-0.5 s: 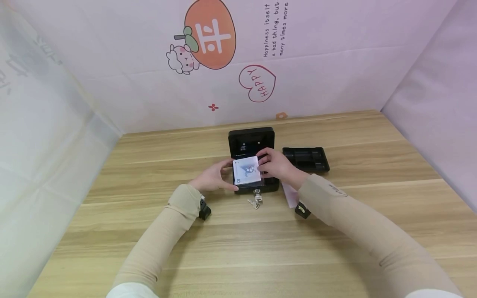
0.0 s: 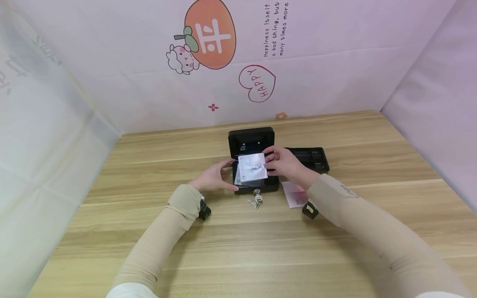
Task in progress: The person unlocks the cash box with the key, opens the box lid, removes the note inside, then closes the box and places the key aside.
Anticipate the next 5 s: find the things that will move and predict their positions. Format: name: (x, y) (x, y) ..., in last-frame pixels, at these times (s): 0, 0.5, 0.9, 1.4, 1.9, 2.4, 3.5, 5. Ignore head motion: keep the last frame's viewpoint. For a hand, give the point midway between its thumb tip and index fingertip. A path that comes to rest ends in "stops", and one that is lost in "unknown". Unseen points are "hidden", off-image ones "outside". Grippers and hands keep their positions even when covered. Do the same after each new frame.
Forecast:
blue-purple folded cartoon banknotes: (252, 167) (266, 169) (285, 171) (319, 175) (337, 182) (336, 189) stops
right hand: (268, 159) (282, 161) (303, 162) (334, 167) (351, 175) (349, 181) (350, 168) (292, 158)

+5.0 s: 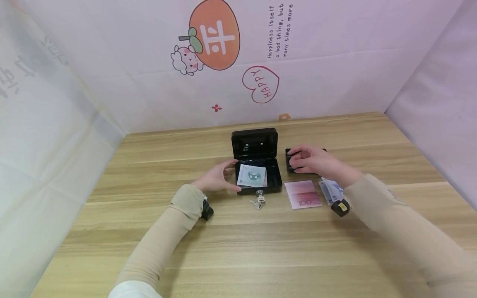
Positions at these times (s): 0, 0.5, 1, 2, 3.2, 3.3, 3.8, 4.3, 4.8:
green folded cartoon banknotes: (252, 176) (252, 176) (252, 176) (250, 176) (251, 170) (252, 169) (254, 166) (268, 162) (296, 166)
right hand: (295, 159) (275, 165) (266, 172) (264, 172) (266, 163) (267, 162) (270, 159) (285, 154) (313, 158)

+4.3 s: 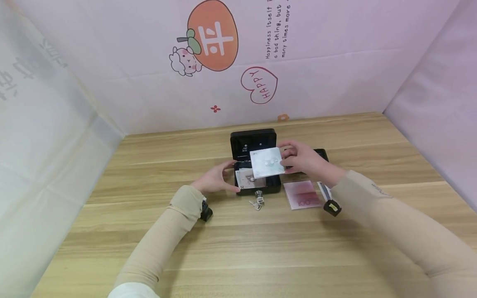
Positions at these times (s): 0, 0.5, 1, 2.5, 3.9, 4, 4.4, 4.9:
green folded cartoon banknotes: (267, 162) (295, 167) (332, 170) hidden (365, 185) stops
right hand: (284, 155) (311, 158) (348, 162) unknown

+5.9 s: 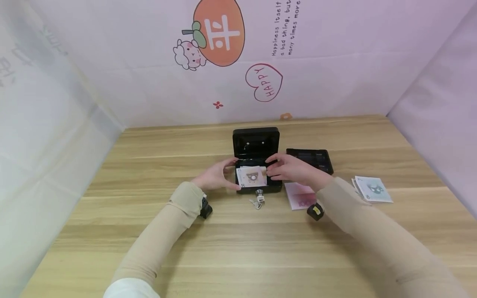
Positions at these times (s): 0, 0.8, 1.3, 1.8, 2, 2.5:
right hand: (272, 167) (262, 172) (264, 168) (263, 169) (264, 168) (270, 160)

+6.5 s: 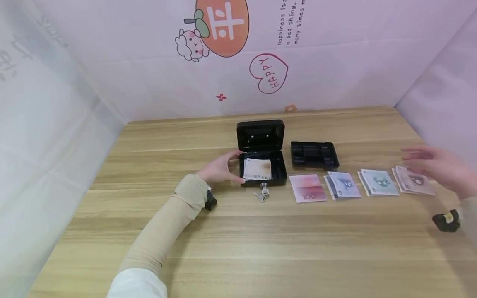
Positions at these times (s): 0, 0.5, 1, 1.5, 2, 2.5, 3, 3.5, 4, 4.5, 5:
cream banknote with a brown patch: (257, 169) (257, 169) (257, 169) (257, 169) (257, 169) (254, 170) (254, 170) (254, 170) (253, 168) (254, 165) (272, 159)
right hand: (405, 158) (366, 154) (318, 154) (284, 160) (271, 167) (268, 172) (267, 169) (265, 169) (265, 165) (269, 159) (286, 151)

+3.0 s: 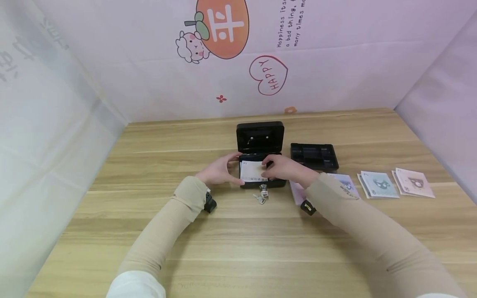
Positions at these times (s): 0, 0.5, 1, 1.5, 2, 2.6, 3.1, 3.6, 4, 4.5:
cream banknote with a brown patch: (253, 171) (253, 171) (252, 170) (254, 166) (272, 160) (294, 176) (306, 197) (314, 217) stops
right hand: (266, 171) (265, 170) (265, 166) (269, 161) (286, 153) (310, 166) (321, 185) (326, 204) stops

